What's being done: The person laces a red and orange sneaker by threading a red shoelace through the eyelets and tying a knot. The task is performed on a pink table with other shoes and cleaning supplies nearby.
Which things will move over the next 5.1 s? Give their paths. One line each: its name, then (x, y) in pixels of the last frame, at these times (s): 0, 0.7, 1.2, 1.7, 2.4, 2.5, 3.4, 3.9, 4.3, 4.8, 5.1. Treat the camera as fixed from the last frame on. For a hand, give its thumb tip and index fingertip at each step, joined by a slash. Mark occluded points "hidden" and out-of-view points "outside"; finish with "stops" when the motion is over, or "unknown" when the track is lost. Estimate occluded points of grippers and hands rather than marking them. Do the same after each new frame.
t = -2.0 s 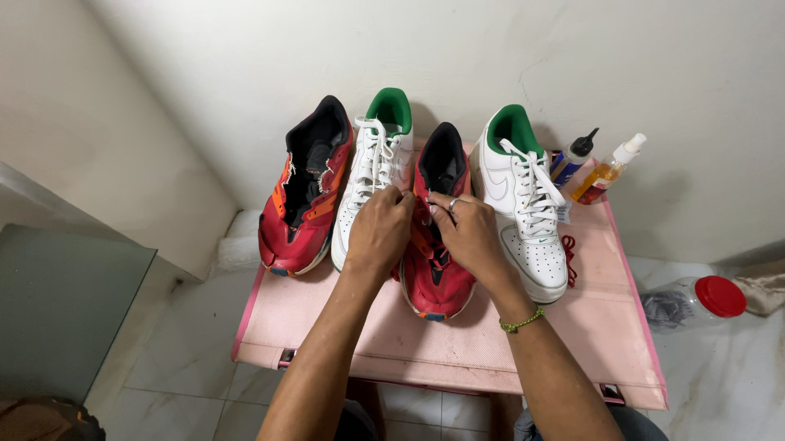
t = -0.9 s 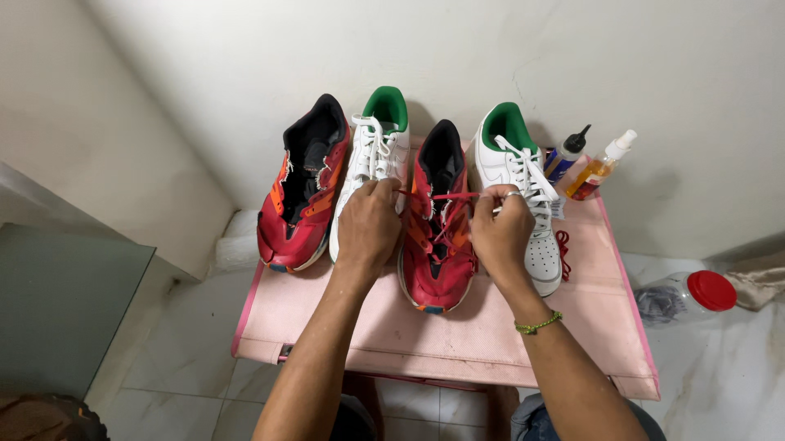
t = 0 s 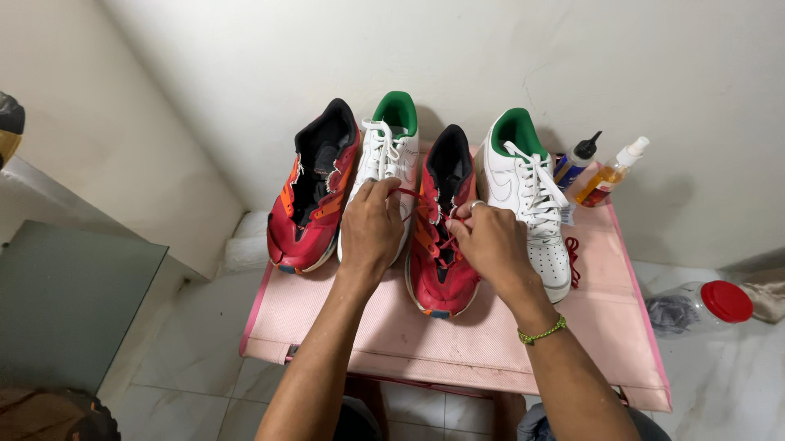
red shoelace: (442, 217) (441, 224) (438, 222) (432, 215) (434, 220) (432, 218) (445, 225) (449, 207) (456, 207) stops
left hand: (395, 195)/(400, 182) (422, 205)/(410, 196) (406, 200)/(404, 189) (396, 207)/(399, 198) (419, 205)/(410, 191) (421, 211)/(411, 191) (448, 223)/(425, 188) (427, 220)/(432, 206) (432, 220)/(435, 208) (446, 205)/(459, 183) (474, 202)/(462, 165)
right hand: (453, 222)/(461, 218) (454, 227)/(454, 220) (450, 213)/(452, 212) (450, 210)/(453, 195) (460, 209)/(464, 199) (449, 212)/(455, 200) (458, 216)/(461, 217) (464, 213)/(465, 216) (485, 203)/(482, 204) (458, 211)/(456, 195) (466, 205)/(467, 194)

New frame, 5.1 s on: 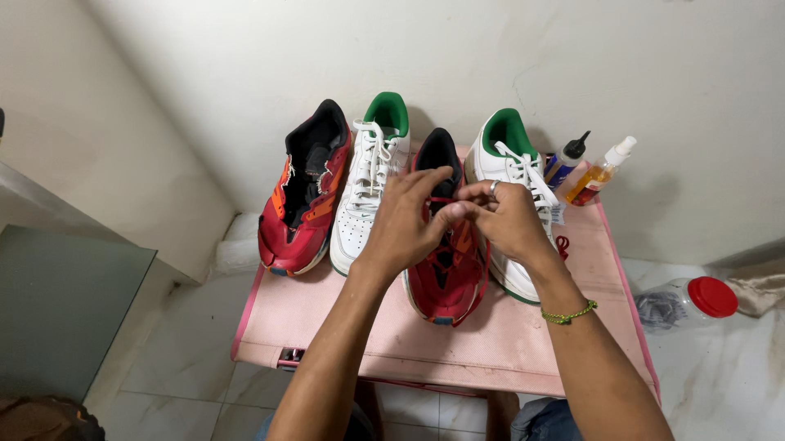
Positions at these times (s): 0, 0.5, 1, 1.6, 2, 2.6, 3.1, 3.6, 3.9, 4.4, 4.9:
red shoelace: (449, 203) (448, 200) (446, 189) (447, 186) (447, 189) (444, 186) (445, 211) (452, 214) (452, 215) (449, 212) (458, 195)
left hand: (465, 203)/(452, 166) (449, 201)/(453, 185) (430, 179)/(433, 173) (427, 176)/(436, 168) (435, 185)/(438, 181) (427, 178)/(434, 173) (444, 192)/(441, 190) (450, 195)/(446, 196) (446, 201)/(442, 202) (439, 195)/(442, 194) (447, 200)/(444, 190)
right hand: (457, 206)/(458, 195) (446, 202)/(446, 189) (460, 192)/(462, 181) (461, 190)/(462, 178) (461, 188)/(463, 178) (461, 182)/(468, 170) (465, 200)/(471, 181) (463, 200)/(467, 183) (460, 201)/(465, 183) (453, 198)/(456, 179) (485, 191)/(503, 182)

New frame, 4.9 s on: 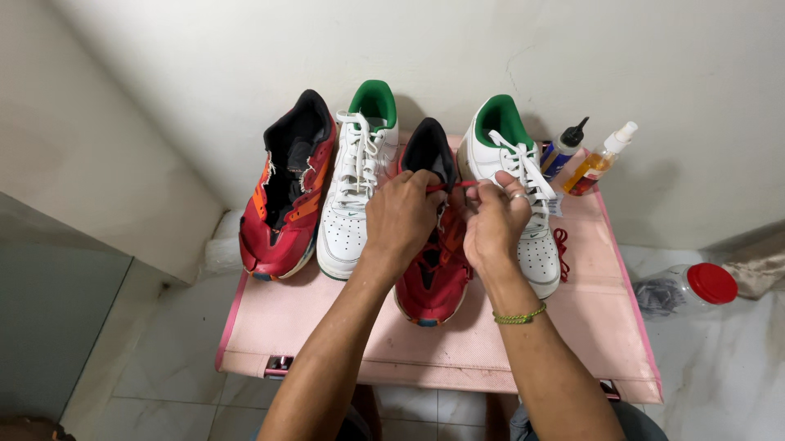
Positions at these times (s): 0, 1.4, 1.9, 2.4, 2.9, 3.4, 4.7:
red shoelace: (451, 189) (448, 188) (450, 187) (455, 189) (455, 199) (441, 206) (430, 188)
left hand: (440, 194)/(436, 184) (414, 195)/(415, 175) (414, 196)/(414, 173) (426, 220)/(426, 174) (423, 218)/(420, 177) (421, 217)/(425, 179) (425, 190)/(428, 159)
right hand: (480, 184)/(498, 173) (478, 178)/(466, 190) (481, 180)/(471, 188) (489, 182)/(479, 189) (463, 179)/(462, 191) (442, 214)/(443, 200) (439, 193)/(444, 180)

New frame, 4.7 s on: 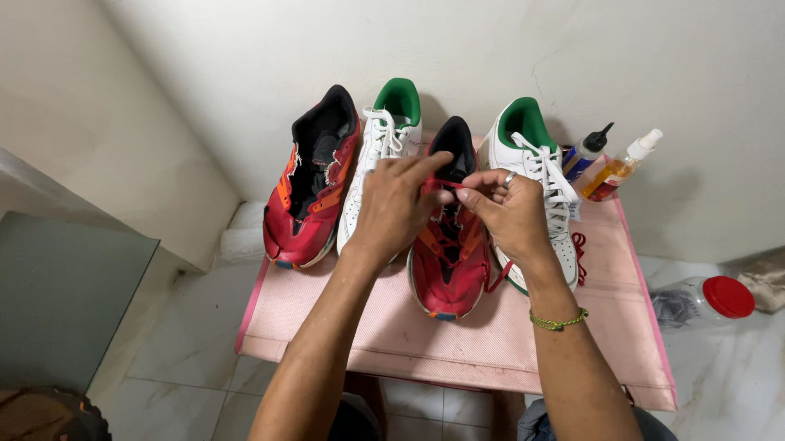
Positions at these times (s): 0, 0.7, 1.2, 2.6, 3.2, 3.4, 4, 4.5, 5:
red shoelace: (451, 186) (460, 182) (459, 200) (433, 198) (429, 198) (429, 198) (435, 206) (428, 200) (431, 199)
left hand: (448, 188)/(451, 157) (427, 190)/(428, 192) (438, 174)/(427, 177) (417, 180)/(422, 172) (423, 181)/(427, 170) (423, 181)/(429, 171) (429, 183)/(430, 175) (403, 175)/(404, 169) (408, 172)/(411, 171)
right hand: (461, 191)/(466, 179) (496, 165)/(504, 157) (473, 175)/(488, 159) (443, 166)/(437, 166) (437, 177)/(429, 167) (441, 182)/(428, 167) (446, 176)/(441, 167) (442, 175)/(440, 164) (442, 170)/(445, 162)

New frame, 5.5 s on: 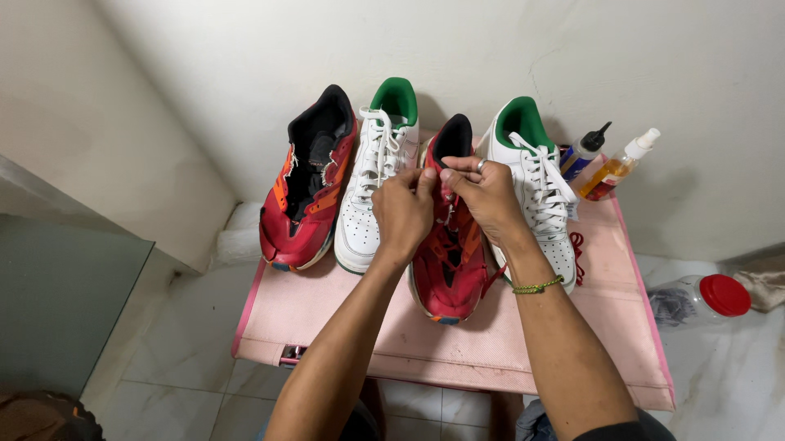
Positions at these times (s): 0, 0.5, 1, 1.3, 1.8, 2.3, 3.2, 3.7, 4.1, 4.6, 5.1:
red shoelace: (438, 203) (439, 204) (440, 204) (430, 187) (427, 184) (430, 182) (447, 185) (445, 171) (436, 187) (425, 184) (425, 183)
left hand: (431, 168)/(434, 176) (431, 169)/(431, 179) (433, 167)/(428, 180) (425, 160)/(387, 148) (419, 187)/(410, 149) (402, 178)/(396, 156) (449, 168)/(430, 191) (458, 168)/(438, 171) (430, 180)/(437, 172) (420, 160)/(409, 162) (422, 179)/(419, 164)
right hand: (441, 173)/(444, 161) (438, 179)/(443, 164) (439, 183)/(443, 163) (439, 179)/(445, 166) (446, 183)/(452, 161) (458, 180)/(456, 162) (462, 184)/(466, 166) (458, 186)/(465, 165) (456, 185)/(464, 162) (452, 183)/(462, 163) (454, 161)/(462, 150)

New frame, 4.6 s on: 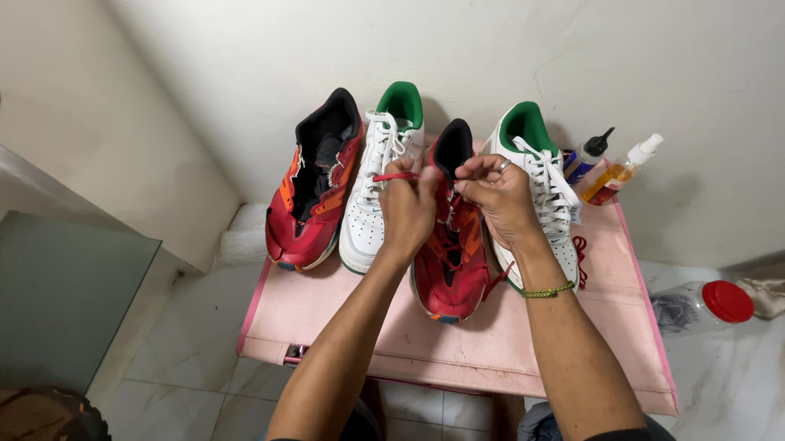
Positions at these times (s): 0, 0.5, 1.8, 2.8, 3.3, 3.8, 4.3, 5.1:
red shoelace: (429, 186) (430, 186) (426, 191) (448, 173) (439, 172) (440, 173) (439, 173) (431, 192)
left hand: (425, 163)/(414, 164) (427, 182)/(424, 167) (466, 218)/(451, 240) (424, 150)/(409, 120) (452, 163)/(448, 136) (427, 163)/(444, 159) (430, 176)/(428, 170) (421, 175)/(419, 173)
right hand: (456, 186)/(467, 166) (458, 164)/(467, 153) (441, 190)/(414, 178) (459, 156)/(457, 149) (445, 164)/(445, 157) (442, 168)/(442, 159) (448, 169)/(447, 160) (451, 181)/(441, 167)

